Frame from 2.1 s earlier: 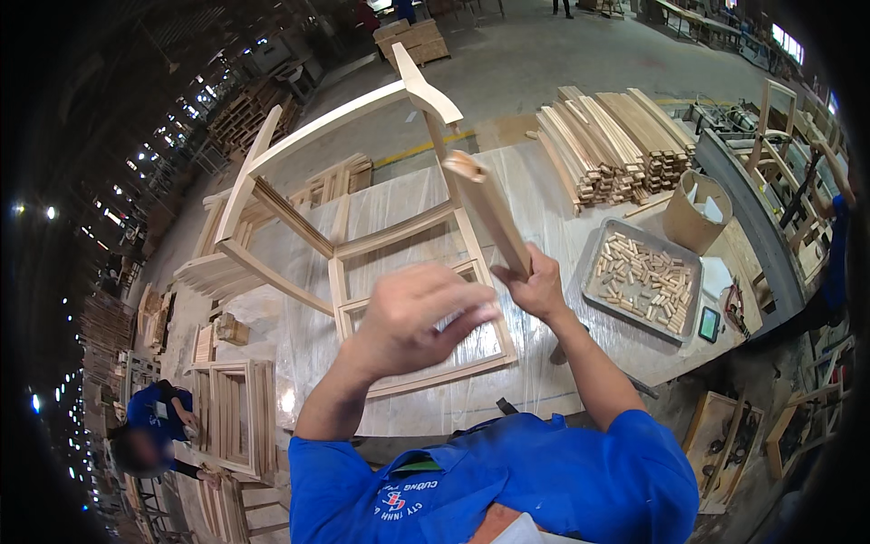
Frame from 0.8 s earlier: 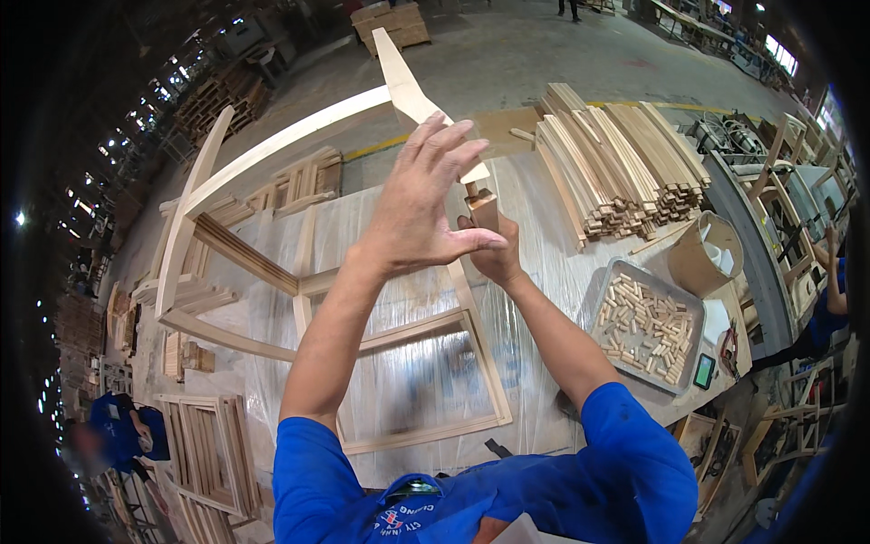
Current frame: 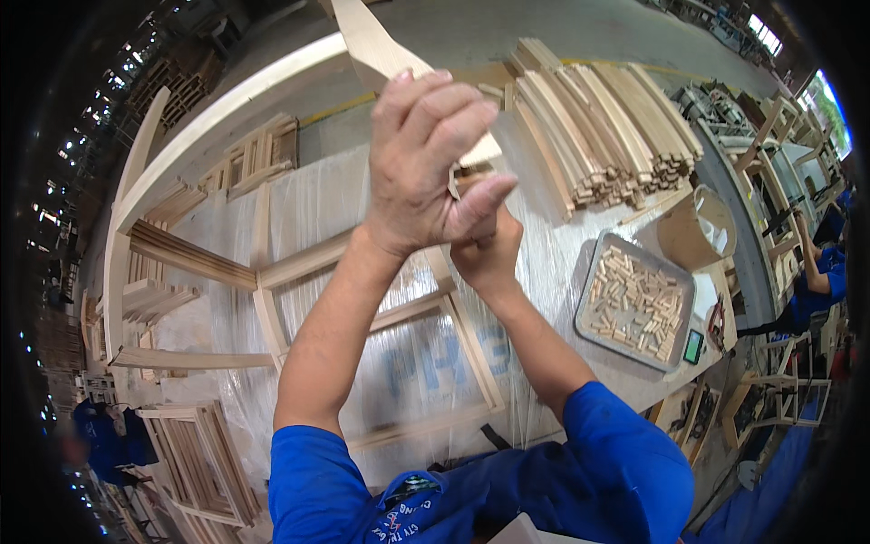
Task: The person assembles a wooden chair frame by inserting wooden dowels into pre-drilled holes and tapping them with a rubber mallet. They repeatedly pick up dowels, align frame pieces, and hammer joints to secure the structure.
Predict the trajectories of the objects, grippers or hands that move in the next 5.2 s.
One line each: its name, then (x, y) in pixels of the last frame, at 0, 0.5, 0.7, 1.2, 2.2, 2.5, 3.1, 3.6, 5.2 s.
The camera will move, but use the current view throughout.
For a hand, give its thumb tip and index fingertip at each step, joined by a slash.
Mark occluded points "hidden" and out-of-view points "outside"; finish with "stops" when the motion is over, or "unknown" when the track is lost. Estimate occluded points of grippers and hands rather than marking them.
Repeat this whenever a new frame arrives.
curved wooden rail: (474, 184) (473, 209) (409, 207) (370, 205) (362, 222) (382, 197) (411, 180) (409, 176) (446, 173)
black rubber mallet: (584, 398) (584, 398) (584, 398) (584, 398) (584, 398) (584, 398) (574, 389) (504, 306) (845, 293)
left hand: (513, 175)/(491, 112) (460, 239)/(394, 149) (486, 258)/(472, 239) (471, 245)/(464, 258) (475, 246)/(468, 260) (478, 244)/(472, 255) (477, 237)/(470, 249) (473, 244)/(467, 254) (454, 194)/(446, 194)
right hand: (455, 214)/(466, 206) (453, 311)/(486, 265) (433, 322)/(472, 286) (430, 307)/(454, 290) (431, 304)/(455, 296) (443, 306)/(464, 294) (569, 397)/(574, 393) (498, 286)/(496, 298) unknown

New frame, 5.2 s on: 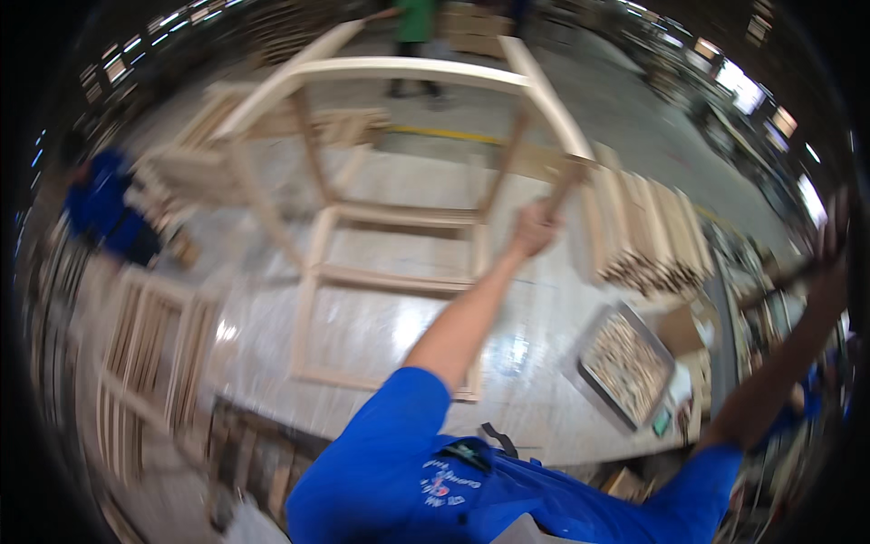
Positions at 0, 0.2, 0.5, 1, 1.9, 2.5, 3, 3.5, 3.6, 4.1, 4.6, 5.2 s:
curved wooden rail: (556, 199) (567, 205) (558, 196) (566, 210) (585, 236) (560, 247) (563, 328) (571, 375) stops
wooden chair frame: (394, 218) (394, 218) (394, 218) (394, 218) (394, 218) (394, 218) (394, 218) (394, 218) (394, 218) (394, 218) (394, 218) (421, 307)
black rubber mallet: (782, 283) (799, 149) (645, 160) (680, 327) (576, 411) stops
left hand: (553, 215)/(546, 213) (571, 223)/(561, 228) (558, 212)/(549, 217) (547, 213)/(538, 225) (544, 201)/(538, 208) (552, 202)/(542, 211) (559, 249)/(545, 251) (411, 436)/(407, 410) (389, 438)/(382, 417) (428, 447)/(412, 432) (470, 497)/(462, 489) (520, 191)/(463, 151)

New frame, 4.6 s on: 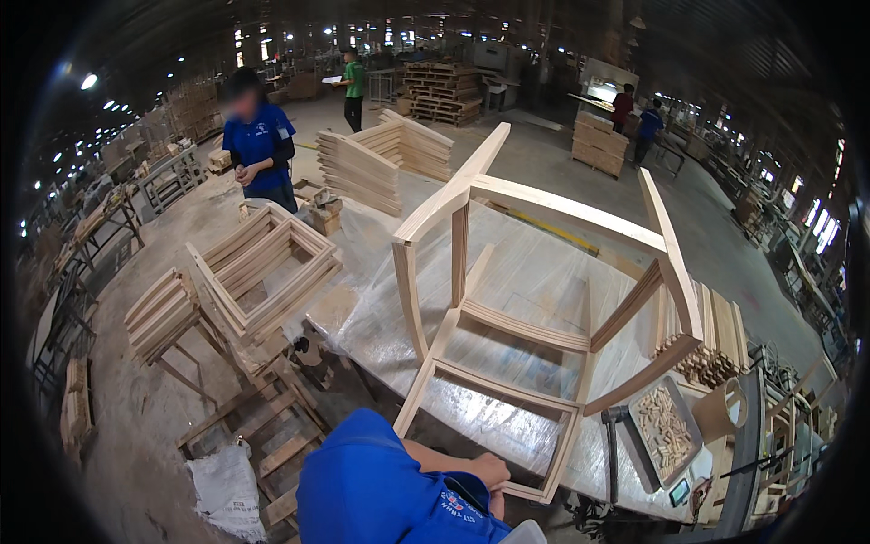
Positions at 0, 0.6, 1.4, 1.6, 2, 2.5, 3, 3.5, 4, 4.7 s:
curved wooden rail: (644, 377) (644, 377) (681, 502) outside hidden hidden hidden hidden hidden hidden
wooden chair frame: (523, 326) (525, 324) (585, 352) (648, 394) hidden hidden outside hidden hidden hidden
left hand: (508, 485)/(502, 477) (622, 224)/(596, 202) (717, 231)/(683, 229) (820, 281)/(806, 236) unknown
right hand: (506, 474)/(490, 474) (511, 470)/(496, 472) (513, 505)/(505, 506) (544, 543)/outside outside outside outside unknown

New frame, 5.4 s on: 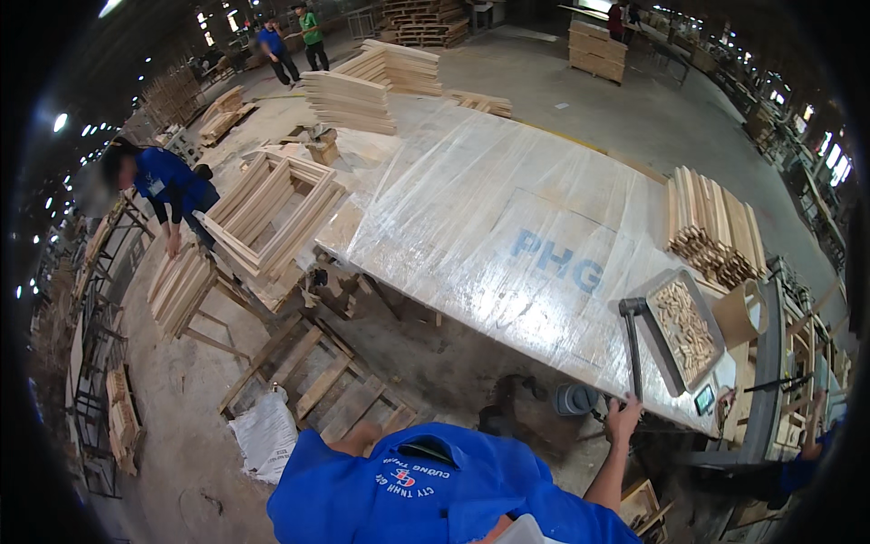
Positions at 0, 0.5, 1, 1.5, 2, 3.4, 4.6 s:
black rubber mallet: (633, 343) (623, 333) (594, 325) (523, 318) (505, 302) (496, 326) (562, 325)
H-shaped wooden frame piece: (356, 65) (356, 65) (356, 65) (356, 65) (363, 60) (527, 122) (542, 213)
left hand: (381, 412)/(377, 420) (416, 343)/(416, 351) (387, 202)/(390, 208) (362, 107)/(364, 117) (378, 76)/(368, 91) (420, 121)/(425, 124) (442, 248)/(449, 240)
right hand: (611, 400)/(627, 391) (615, 353)/(626, 351) (582, 332)/(584, 337) (520, 334)/(519, 336) (514, 330)/(512, 329) (488, 346)/(487, 352) (539, 365)/(542, 374)

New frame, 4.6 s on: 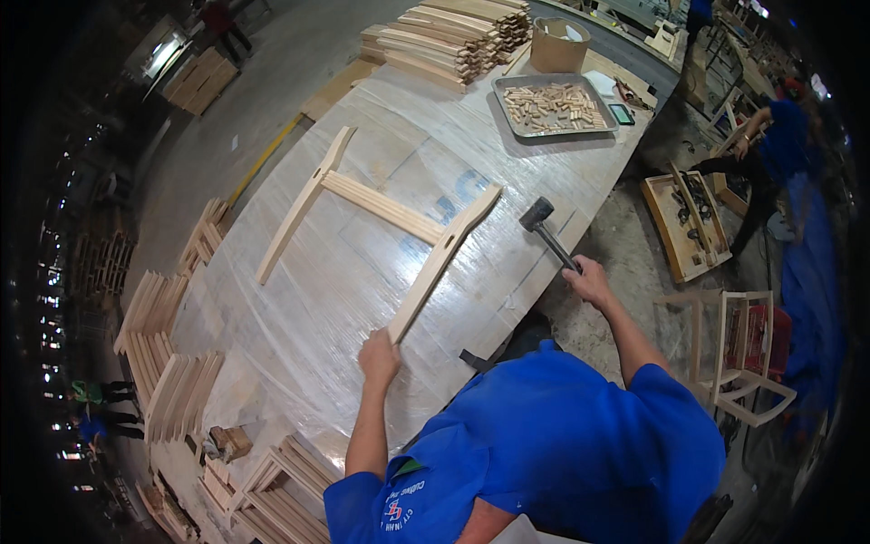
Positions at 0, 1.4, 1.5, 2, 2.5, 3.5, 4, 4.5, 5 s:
black rubber mallet: (553, 242) (570, 158) (570, 158) (570, 158) (570, 158) (569, 180) (546, 153) (544, 156) (533, 152)
H-shaped wooden frame piece: (383, 208) (381, 219) (381, 226) (384, 219) (384, 218) (394, 200) (392, 202) (389, 206) (385, 214)
small wooden dowel: hidden hidden (577, 116) (501, 191) (500, 192) (510, 206) stops
left hand: (397, 343)/(388, 331) (437, 291)/(419, 277) (437, 295)/(420, 281) (438, 293)/(421, 278) (438, 293)/(422, 279) (455, 271)/(437, 257) (452, 272)/(436, 258) (450, 276)/(433, 263) (448, 280)/(429, 267)
right hand: (564, 272)/(570, 270) (577, 129)/(576, 126) (571, 124)/(569, 120) (505, 191)/(500, 191) (500, 191)/(502, 192) (548, 197)/(548, 204) (527, 167)/(528, 172) (530, 176)/(528, 174) (523, 186)/(521, 188)

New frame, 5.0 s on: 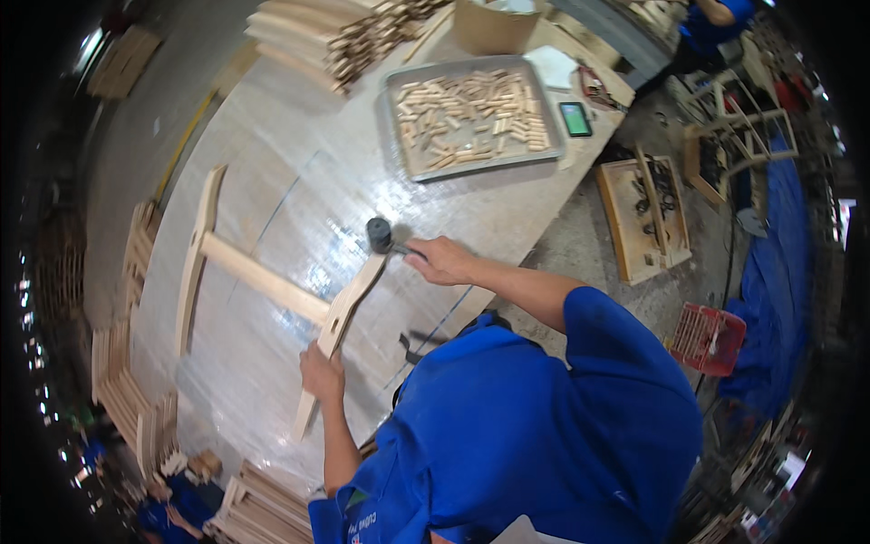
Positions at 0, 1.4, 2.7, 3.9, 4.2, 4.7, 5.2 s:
black rubber mallet: (404, 249) hidden hidden (247, 115) (250, 171) (286, 169) (352, 169)
small wooden dowel: hidden (318, 165) (238, 167) stops
left hand: (336, 352)/(315, 339) (271, 263)/(244, 273) stops
right hand: (409, 254)/(411, 247) (314, 168)/(318, 164) (255, 153)/(264, 155) (253, 119)/(258, 110) (249, 163)/(256, 156) (279, 169)/(287, 170) (362, 43)/(382, 27)

